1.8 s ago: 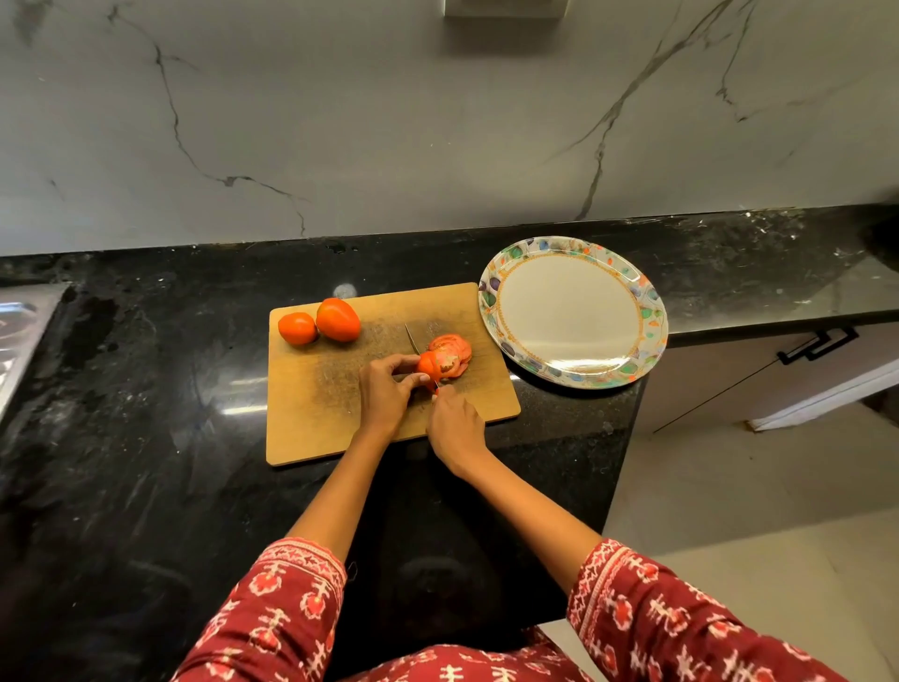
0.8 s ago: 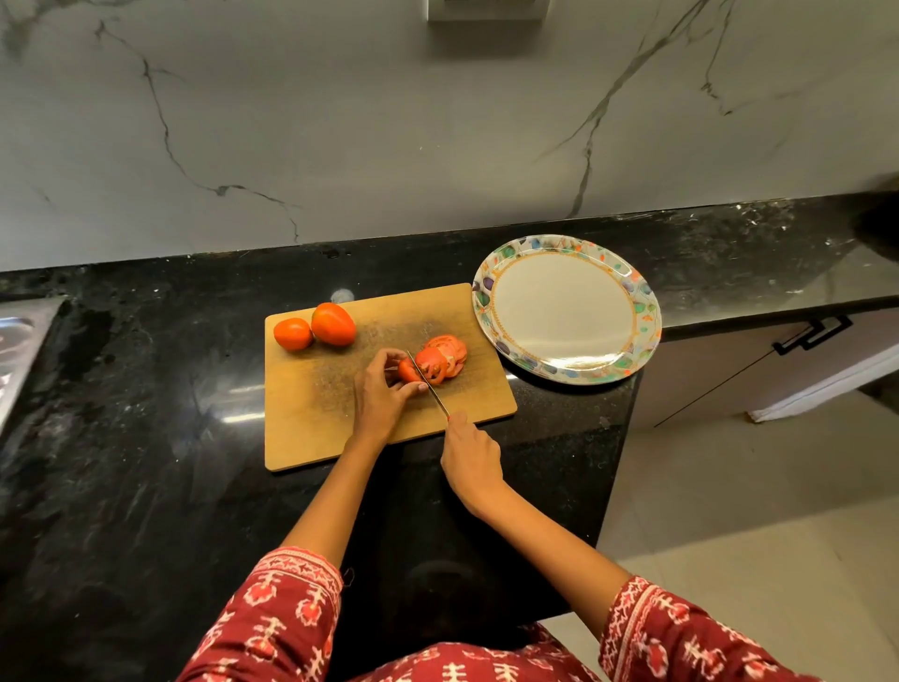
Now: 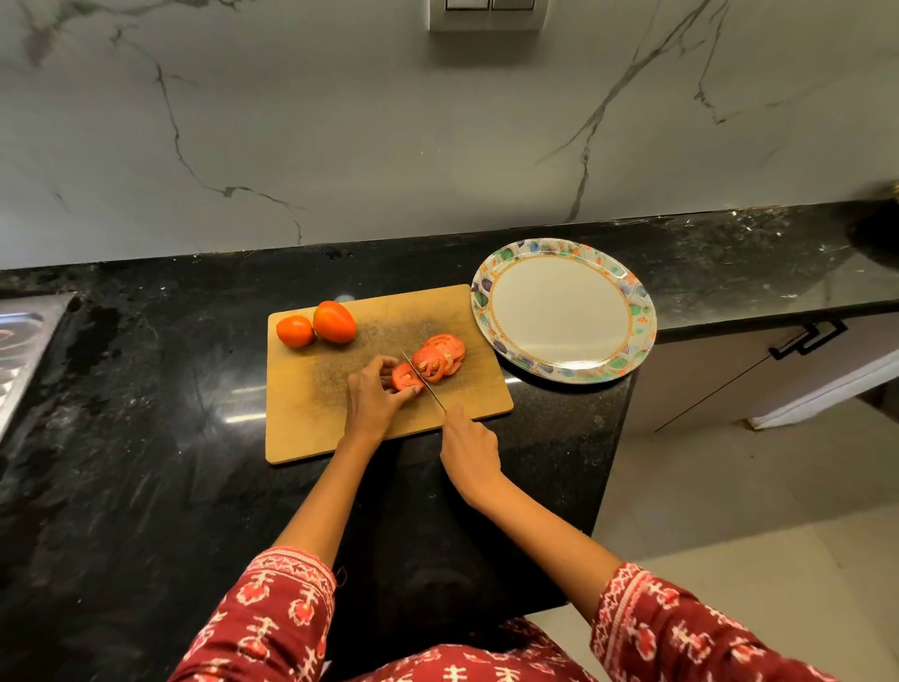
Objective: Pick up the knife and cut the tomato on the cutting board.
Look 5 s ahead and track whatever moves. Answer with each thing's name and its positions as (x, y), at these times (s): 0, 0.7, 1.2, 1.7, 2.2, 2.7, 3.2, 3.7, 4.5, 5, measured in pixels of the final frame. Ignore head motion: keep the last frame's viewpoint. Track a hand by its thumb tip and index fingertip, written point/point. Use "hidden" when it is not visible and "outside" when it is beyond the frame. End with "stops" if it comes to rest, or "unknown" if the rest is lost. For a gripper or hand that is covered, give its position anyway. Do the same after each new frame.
red-handled knife: (433, 392) (440, 367) (431, 360) (419, 383) (414, 383) (415, 385) (413, 384) (415, 389) (425, 410) (434, 390)
partly sliced tomato: (406, 375) (413, 380) (398, 369) (400, 372) (402, 374) (400, 375) (397, 376) (400, 375) (381, 368) (399, 373)
left hand: (420, 392)/(398, 365) (426, 393)/(406, 357) (417, 390)/(397, 360) (414, 392)/(399, 361) (412, 396)/(400, 364) (411, 395)/(398, 366) (409, 395)/(398, 368) (412, 395)/(401, 367) (392, 383)/(373, 357) (408, 383)/(402, 363)
right hand: (454, 419)/(455, 416) (454, 388)/(458, 391) (437, 384)/(442, 394) (429, 407)/(433, 412) (423, 408)/(429, 409) (428, 415)/(429, 412) (426, 414)/(428, 412) (427, 413)/(430, 410) (441, 433)/(447, 432) (442, 414)/(447, 413)

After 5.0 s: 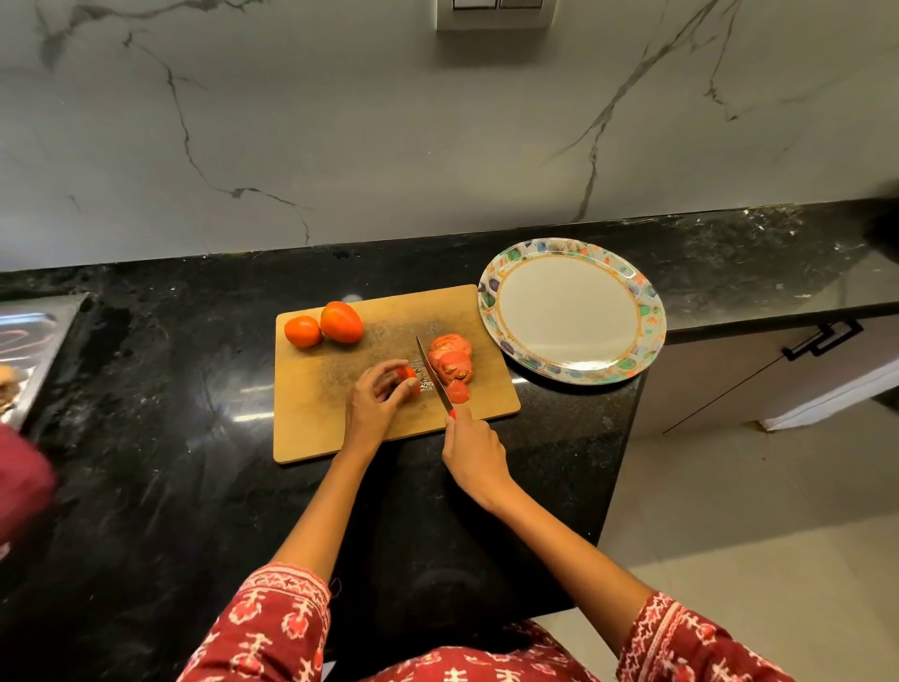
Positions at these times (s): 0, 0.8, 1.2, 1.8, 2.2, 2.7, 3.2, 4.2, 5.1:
red-handled knife: (441, 391) (448, 383) (445, 374) (449, 379) (448, 384) (445, 378) (460, 380) (442, 386) (438, 382)
partly sliced tomato: (406, 374) (406, 391) (408, 378) (410, 372) (409, 377) (412, 388) (428, 401) (431, 375) (429, 378)
left hand: (415, 384)/(409, 363) (411, 398)/(403, 356) (419, 393)/(414, 363) (420, 387)/(410, 347) (421, 393)/(413, 354) (434, 382)/(399, 361) (435, 436)/(431, 376) (435, 400)/(428, 362) (434, 401)/(428, 368)
right hand: (449, 415)/(454, 414) (458, 410)/(460, 417) (450, 400)/(453, 393) (458, 409)/(460, 417) (455, 413)/(459, 420) (451, 405)/(452, 404) (462, 403)/(464, 409) (451, 418)/(457, 419) (445, 414)/(451, 409)

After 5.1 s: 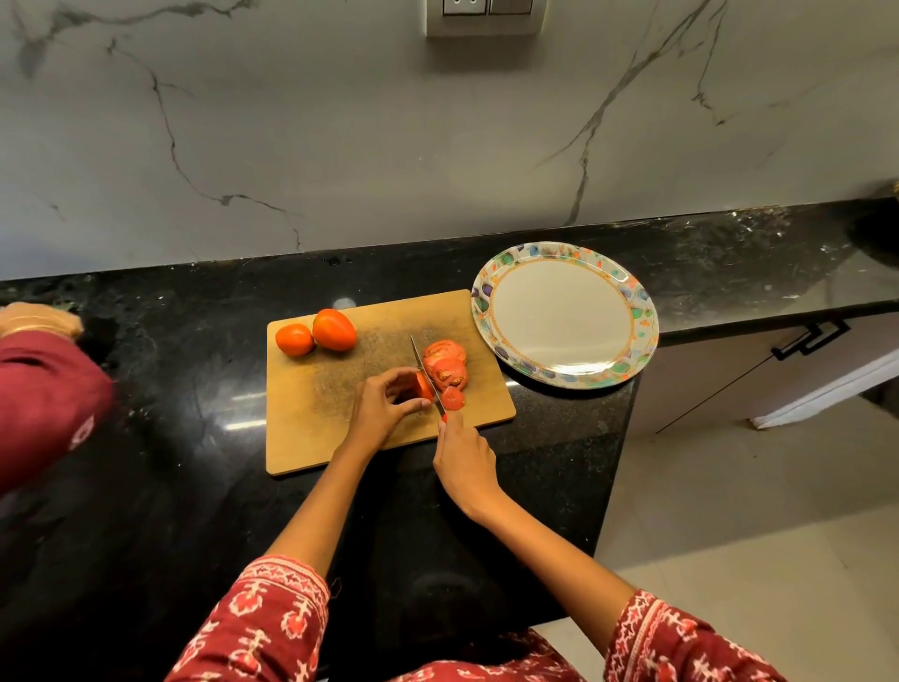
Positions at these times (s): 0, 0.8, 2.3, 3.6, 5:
red-handled knife: (433, 389) (429, 388) (431, 417) (440, 422) (424, 404)
partly sliced tomato: (423, 385) (419, 385) (417, 388) (396, 392) (407, 391)
left hand: (429, 409)/(422, 374) (428, 406)/(418, 375) (424, 407)/(414, 376) (412, 411)/(394, 371) (418, 413)/(405, 376)
right hand: (440, 422)/(446, 416) (439, 420)/(444, 417) (439, 437)/(446, 437) (457, 452)/(460, 447) (429, 430)/(434, 435)

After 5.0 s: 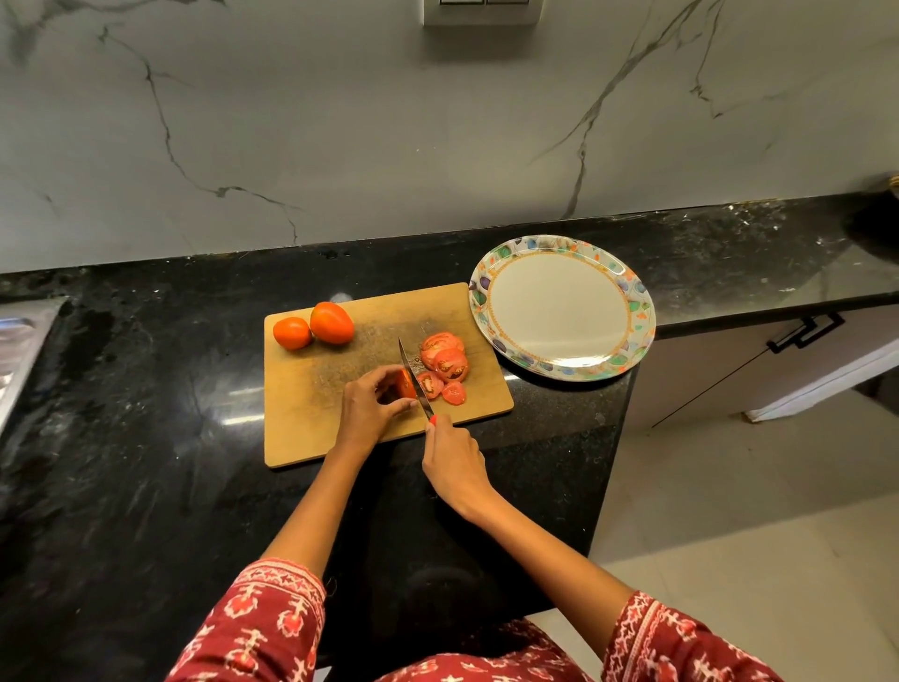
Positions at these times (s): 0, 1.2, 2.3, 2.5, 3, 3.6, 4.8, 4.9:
red-handled knife: (423, 397) (422, 377) (429, 361) (431, 355) (451, 354) (427, 381) (427, 405) (428, 402)
right hand: (427, 422)/(433, 427) (426, 403)/(431, 411) (414, 385)/(416, 401) (411, 389)/(417, 397) (431, 381)/(429, 391) (435, 405)/(435, 421) (436, 422)/(427, 450) (435, 417)/(426, 444)

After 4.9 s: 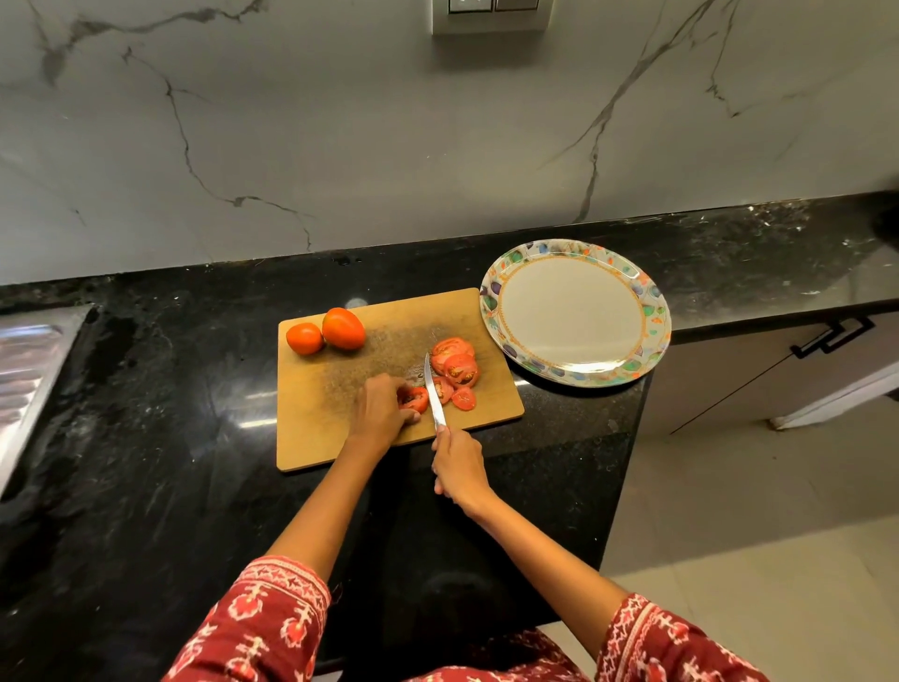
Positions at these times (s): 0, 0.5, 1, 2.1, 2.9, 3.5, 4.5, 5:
right hand: (445, 423)/(435, 450) (440, 424)/(433, 442) (442, 434)/(432, 459) (436, 423)/(425, 450) (437, 438)/(424, 465) (433, 430)/(420, 455) (443, 417)/(450, 422) (440, 422)/(433, 449)

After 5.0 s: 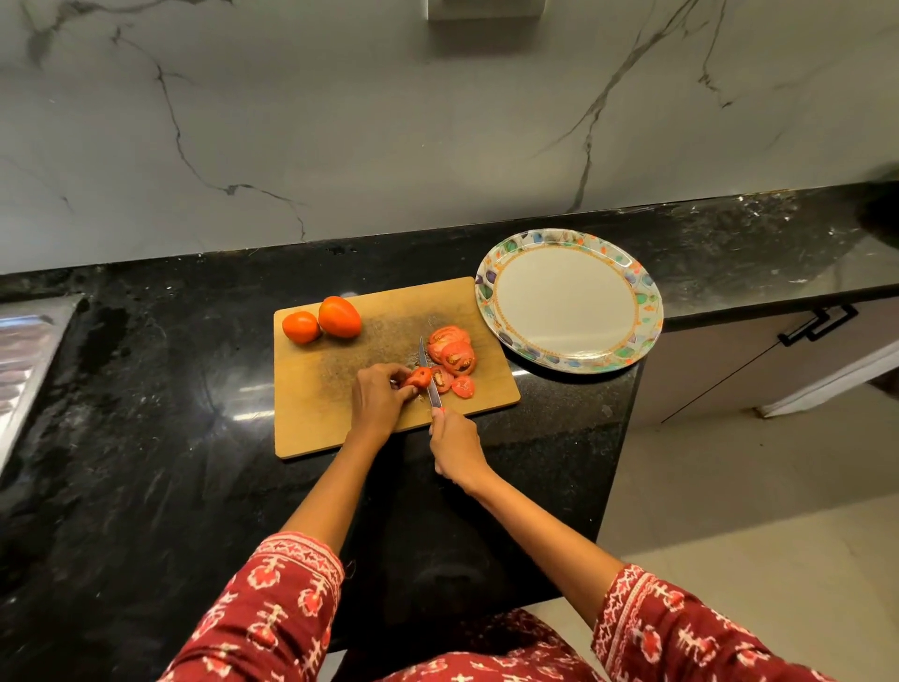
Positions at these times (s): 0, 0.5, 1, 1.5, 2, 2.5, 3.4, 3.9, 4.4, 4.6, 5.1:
red-handled knife: (434, 395) (432, 390) (425, 387) (411, 376) (411, 375) (413, 391) (422, 378) (415, 386) (397, 392) (403, 390) (406, 395)
partly sliced tomato: (419, 378) (421, 380) (411, 381) (406, 371) (408, 379) (402, 381) (409, 368) (405, 375) (390, 385) (394, 378) (397, 381)
left hand: (418, 390)/(412, 375) (417, 393)/(412, 377) (404, 398)/(399, 378) (402, 384)/(401, 362) (394, 381)/(399, 371) (390, 375)/(393, 371) (406, 358)/(406, 354) (396, 368)/(395, 365) (380, 400)/(379, 387) (380, 390)/(383, 384) (387, 396)/(385, 390)
right hand: (438, 407)/(431, 434) (434, 399)/(425, 429) (432, 396)/(428, 428) (418, 391)/(425, 405) (419, 393)/(429, 402) (420, 403)/(427, 412) (425, 386)/(423, 411) (424, 398)/(433, 406) (409, 408)/(420, 411) (415, 405)/(423, 413) (420, 411)/(429, 414)

